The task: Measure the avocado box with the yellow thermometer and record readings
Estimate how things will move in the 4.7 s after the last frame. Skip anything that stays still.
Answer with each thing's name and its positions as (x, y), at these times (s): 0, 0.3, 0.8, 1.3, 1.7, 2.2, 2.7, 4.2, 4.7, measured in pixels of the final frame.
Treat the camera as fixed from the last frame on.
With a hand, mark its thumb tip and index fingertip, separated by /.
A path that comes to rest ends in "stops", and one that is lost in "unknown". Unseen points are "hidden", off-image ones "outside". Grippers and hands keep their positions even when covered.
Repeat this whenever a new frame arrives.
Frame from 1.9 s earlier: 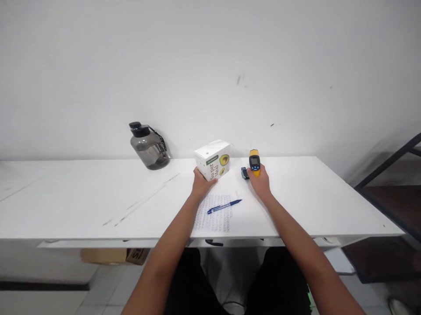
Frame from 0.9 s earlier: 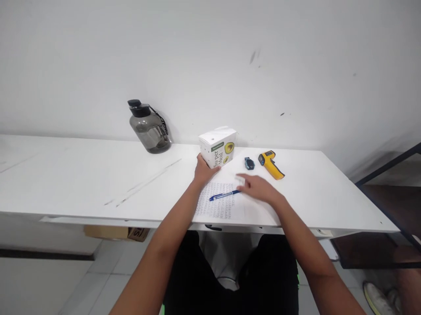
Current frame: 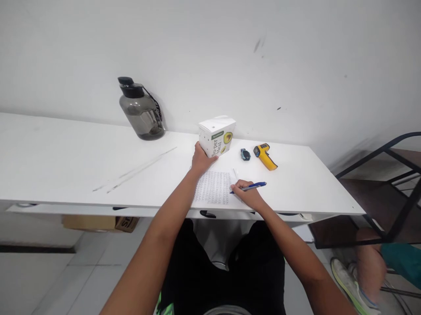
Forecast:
yellow infrared thermometer: (264, 156) (264, 156) (264, 156) (264, 156) (264, 156) (264, 156) (264, 156) (258, 144) (242, 150)
blue pen: (249, 187) (248, 188) (250, 188) (249, 187) (249, 187) (250, 188) (252, 186) (223, 177) (223, 177)
right hand: (231, 185)/(236, 193) (231, 186)/(236, 193) (232, 186)/(237, 193) (231, 186)/(236, 193) (232, 186)/(237, 193) (233, 185)/(239, 193) (235, 182)/(240, 191) (250, 151)/(254, 150) (240, 159)/(241, 156)

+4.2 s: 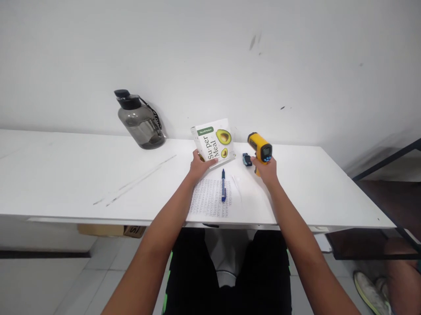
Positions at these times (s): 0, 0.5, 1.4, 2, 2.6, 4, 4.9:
white avocado Super Meal box: (214, 143) (221, 145) (223, 146) (225, 147) (221, 145) (221, 145) hidden
yellow infrared thermometer: (261, 149) (243, 156) (244, 157) (243, 157) (261, 150) (263, 151) (264, 160)
left hand: (217, 159)/(202, 149) (222, 166)/(208, 148) stops
right hand: (252, 157)/(257, 154) (241, 165)/(243, 161) (242, 166)/(243, 162) (243, 166)/(242, 161) (250, 157)/(257, 149) (259, 159)/(264, 153) (219, 183)/(220, 183)

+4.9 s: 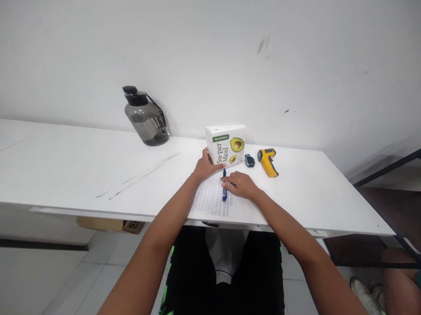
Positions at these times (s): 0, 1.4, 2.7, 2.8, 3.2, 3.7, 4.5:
blue pen: (224, 186) (229, 208) (250, 200) stops
right hand: (221, 182)/(222, 183) (233, 207)/(229, 202) (234, 202)/(237, 206) stops

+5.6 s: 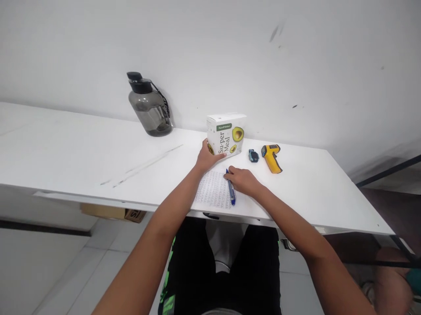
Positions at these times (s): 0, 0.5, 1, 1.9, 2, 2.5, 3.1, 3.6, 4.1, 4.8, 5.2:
white avocado Super Meal box: (226, 135) (223, 134) (225, 136) (230, 134) (231, 135) (234, 138) (235, 138) (223, 131) stops
yellow infrared thermometer: (271, 157) (271, 153) (277, 142) (261, 150) (260, 151) (261, 150) (260, 150) (269, 145) (274, 146) (270, 146) (269, 146)
left hand: (227, 155)/(212, 139) (225, 153)/(211, 140) (226, 154)/(212, 141) (228, 153)/(216, 137) (229, 154)/(217, 138) (229, 154)/(219, 139) (228, 154)/(218, 139) (221, 148)/(209, 137) (222, 153)/(207, 141) stops
right hand: (234, 178)/(227, 177) (263, 159)/(274, 156) (271, 152)/(273, 147) (247, 161)/(253, 162) (247, 161)/(252, 161) (247, 162)/(253, 162) (248, 162)/(254, 162) (255, 151)/(259, 154) (258, 150)/(263, 154) (256, 151)/(260, 154) (255, 151)/(258, 153)

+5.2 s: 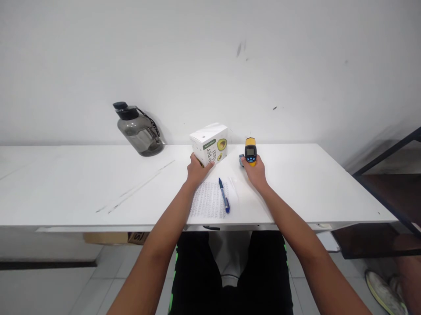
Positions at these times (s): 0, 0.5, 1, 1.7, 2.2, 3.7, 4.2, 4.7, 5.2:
yellow infrared thermometer: (251, 151) (250, 152) (249, 152) (249, 152) (249, 151) (250, 151) (254, 150) (263, 155) (261, 157)
right hand: (242, 157)/(247, 158) (242, 157)/(247, 157) (241, 158)/(246, 157) (241, 158)/(246, 157) (241, 159)/(246, 156) (242, 158)/(247, 155) (247, 154)/(254, 150) (256, 161)/(264, 161) (255, 161)/(263, 160)

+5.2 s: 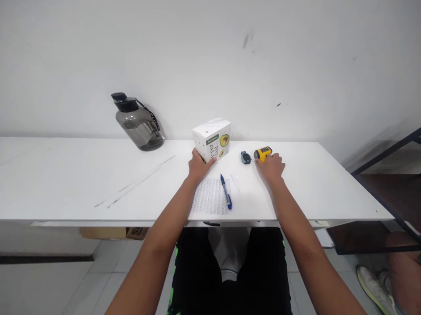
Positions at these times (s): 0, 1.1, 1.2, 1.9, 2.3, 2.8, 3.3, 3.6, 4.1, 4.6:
blue pen: (226, 192) (243, 184) (251, 195) (249, 197) (250, 197) (250, 197) (251, 197) (251, 197) (252, 197) (231, 193)
right hand: (256, 158)/(264, 157) (237, 194)/(234, 190) (233, 194)/(235, 197) (231, 196)/(235, 205) (232, 196)/(237, 206) (231, 196)/(236, 206) (233, 195)/(237, 205) (233, 195)/(239, 205) (233, 195)/(239, 205) (234, 184)/(226, 182)

